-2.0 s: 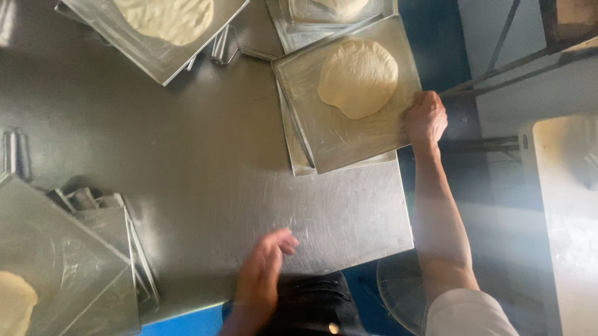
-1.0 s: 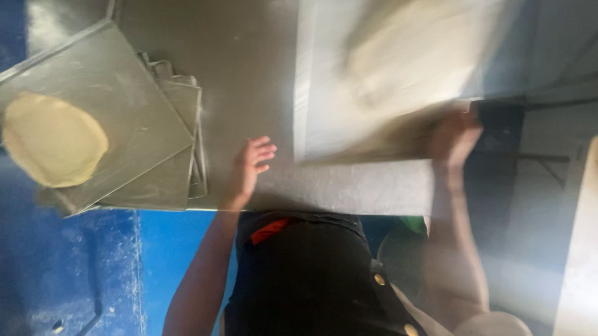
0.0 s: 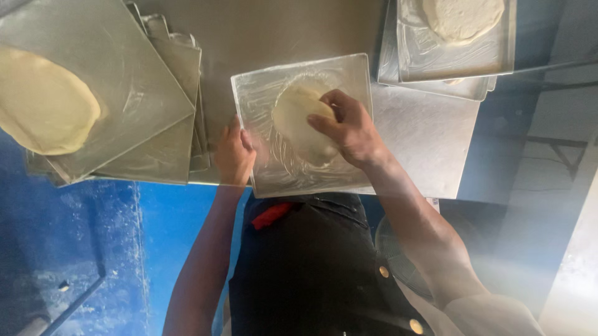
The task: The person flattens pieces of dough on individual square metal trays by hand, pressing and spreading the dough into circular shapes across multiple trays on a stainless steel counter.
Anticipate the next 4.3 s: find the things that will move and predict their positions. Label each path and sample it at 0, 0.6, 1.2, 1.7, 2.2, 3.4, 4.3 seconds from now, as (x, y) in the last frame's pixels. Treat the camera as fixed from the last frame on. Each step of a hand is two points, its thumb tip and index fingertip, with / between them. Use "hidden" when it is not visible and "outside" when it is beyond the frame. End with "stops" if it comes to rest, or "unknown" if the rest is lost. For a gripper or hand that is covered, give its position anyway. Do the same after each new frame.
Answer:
square metal tray: (305, 126) (323, 129) (323, 129) (323, 129) (323, 129) (325, 157) outside
round piece of dough: (306, 121) (314, 126) (311, 139) (321, 128) (316, 128) (310, 156) outside
left hand: (245, 134)/(236, 116) (323, 146)/(316, 115) (322, 141)/(313, 113) (321, 161)/(319, 128) (322, 163)/(320, 131) (243, 147)/(238, 150) outside
right hand: (314, 120)/(318, 113) (305, 146)/(320, 109) (307, 132)/(316, 105) (325, 167)/(333, 134) (318, 158)/(326, 127) (360, 171)/(384, 151) (405, 113)/(405, 104)

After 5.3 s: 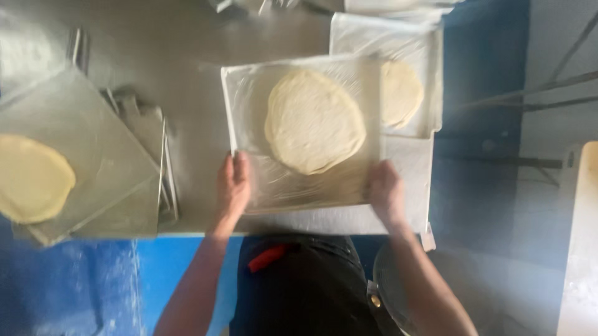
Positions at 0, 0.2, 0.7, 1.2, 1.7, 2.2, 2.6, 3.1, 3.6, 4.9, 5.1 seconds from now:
square metal tray: (304, 133) (281, 178) (293, 250) (293, 250) (293, 250) (293, 250) (293, 250) (299, 231) (291, 227) (296, 219) (296, 214)
round piece of dough: (314, 121) (288, 169) (287, 200) (298, 214) (303, 227) (300, 224) (294, 220) (304, 227) (295, 222) (296, 220) (296, 213)
left hand: (242, 157)/(243, 160) (233, 192)/(227, 192) (283, 206)/(274, 182) (299, 217)/(291, 188) (305, 218)/(298, 192) (302, 212)/(293, 187) (260, 225)/(250, 207) (251, 213)/(250, 205) (249, 213)/(245, 200) (244, 212)/(241, 198) (242, 204)/(239, 191)
right hand: (378, 177)/(374, 173) (343, 190)/(352, 174) (276, 207)/(284, 171) (281, 214)/(290, 183) (295, 223)/(307, 190) (297, 209)/(300, 182) (292, 231)/(291, 197) (272, 241)/(268, 202) (268, 221)/(269, 186) (298, 231)/(302, 197) (308, 239)/(306, 206)

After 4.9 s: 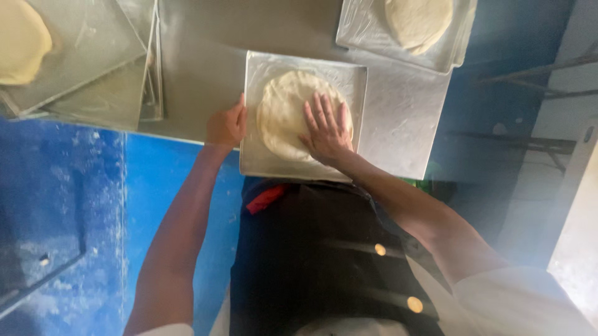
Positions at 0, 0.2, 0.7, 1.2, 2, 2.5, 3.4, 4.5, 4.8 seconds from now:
square metal tray: (303, 116) (303, 112) (305, 87) outside outside outside hidden hidden hidden
round piece of dough: (303, 116) (304, 109) (304, 88) outside outside outside hidden hidden hidden
square metal tray: (406, 21) (406, 21) (406, 21) (406, 21) outside outside outside outside outside
round piece of dough: (419, 21) (419, 21) (419, 21) (419, 21) outside outside (243, 40) (234, 15) outside
left hand: (245, 113)/(244, 99) (245, 105)/(243, 92) (242, 95)/(239, 99) (188, 48)/(194, 60) outside outside (162, 42)/(159, 45) (156, 22)/(144, 7) (154, 19)/(144, 2)
right hand: (299, 139)/(309, 106) (307, 150)/(311, 117) (333, 97)/(326, 86) (355, 5)/(343, 7) outside outside outside outside outside

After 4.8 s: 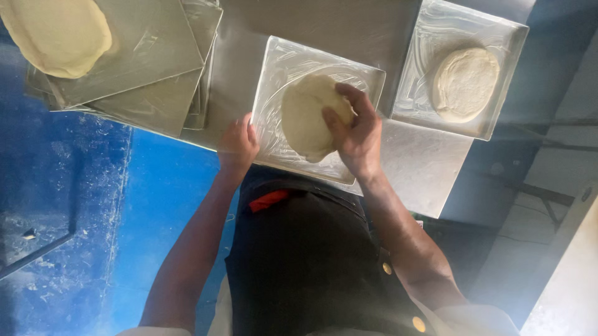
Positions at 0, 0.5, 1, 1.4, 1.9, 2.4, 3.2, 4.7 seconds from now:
round piece of dough: (316, 117) (312, 122) (312, 132) (308, 115) (323, 114) (318, 124) (325, 135) (297, 102)
round piece of dough: (464, 84) (464, 84) (464, 84) (464, 84) (464, 84) (464, 84) (464, 84) (413, 212)
left hand: (252, 126)/(249, 113) (312, 133)/(306, 104) (314, 131)/(312, 101) (316, 142)/(316, 109) (319, 168)/(321, 140) (298, 143)/(291, 114) (321, 125)/(317, 97) (363, 215)/(364, 189)
right hand: (330, 115)/(341, 90) (296, 135)/(309, 102) (302, 131)/(317, 103) (305, 135)/(323, 101) (322, 159)/(332, 129) (323, 145)/(338, 121) (317, 119)/(330, 98) (373, 208)/(391, 178)

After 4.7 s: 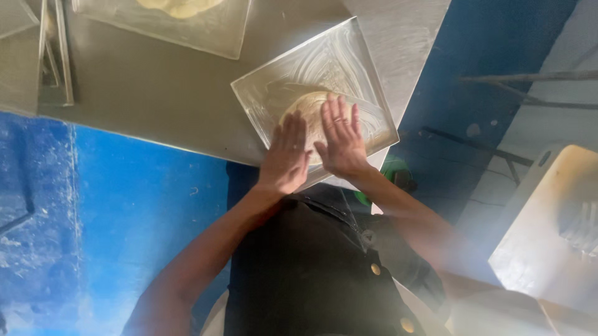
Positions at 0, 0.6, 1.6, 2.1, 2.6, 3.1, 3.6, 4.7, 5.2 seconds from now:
square metal tray: (316, 105) (316, 105) (316, 105) (316, 105) (316, 105) (316, 105) (292, 109) outside outside
round piece of dough: (316, 126) (329, 170) (318, 156) (321, 158) (309, 142) (319, 147) (291, 120) outside outside
left hand: (305, 151)/(298, 122) (317, 163)/(312, 135) (341, 183)/(346, 152) (312, 157)/(309, 125) (311, 137)/(313, 112) (292, 158)/(281, 130) (234, 129)/(231, 132) outside outside
right hand: (313, 140)/(323, 102) (306, 154)/(314, 124) (385, 131)/(385, 99) (321, 163)/(341, 137) (312, 134)/(316, 108) (307, 187)/(316, 155) (315, 117)/(334, 88) outside outside

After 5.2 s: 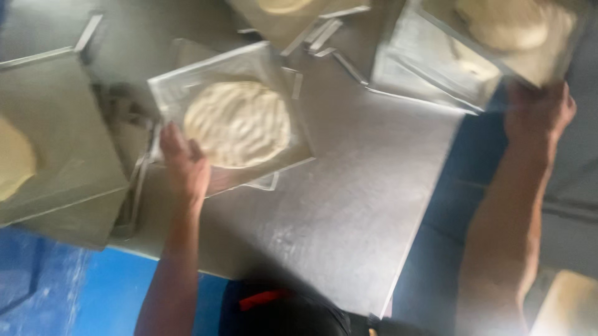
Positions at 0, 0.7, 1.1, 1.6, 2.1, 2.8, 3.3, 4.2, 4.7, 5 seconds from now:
square metal tray: (505, 23) (388, 224) (370, 237) (379, 246) (377, 271) (377, 271) (377, 271) (383, 239) (260, 143) (257, 149)
round piece of dough: (505, 21) (371, 231) (355, 244) (369, 232) (365, 244) (353, 257) (369, 245) (375, 235) (257, 140) (261, 145)
square metal tray: (439, 51) hidden hidden hidden hidden hidden hidden (458, 85) (473, 77) (480, 101)
round piece of dough: (472, 61) hidden hidden hidden hidden hidden hidden (483, 85) (496, 71) (514, 105)
left hand: (193, 142)/(172, 124) (316, 211)/(314, 208) (312, 223)/(314, 212) (325, 224)/(322, 208) (359, 261)/(359, 235) (355, 253)/(357, 224) (355, 260)/(355, 230) (323, 234)/(321, 221) (196, 141)/(191, 125) (234, 170)/(223, 147)
right hand: (549, 81)/(539, 69) (408, 275)/(409, 261) (364, 241)/(384, 228) (398, 242)/(414, 227) (348, 253)/(362, 224) (362, 239)/(372, 213) (365, 258)/(380, 233) (493, 134)/(502, 128) (495, 119)/(501, 122) (499, 147)/(503, 141)

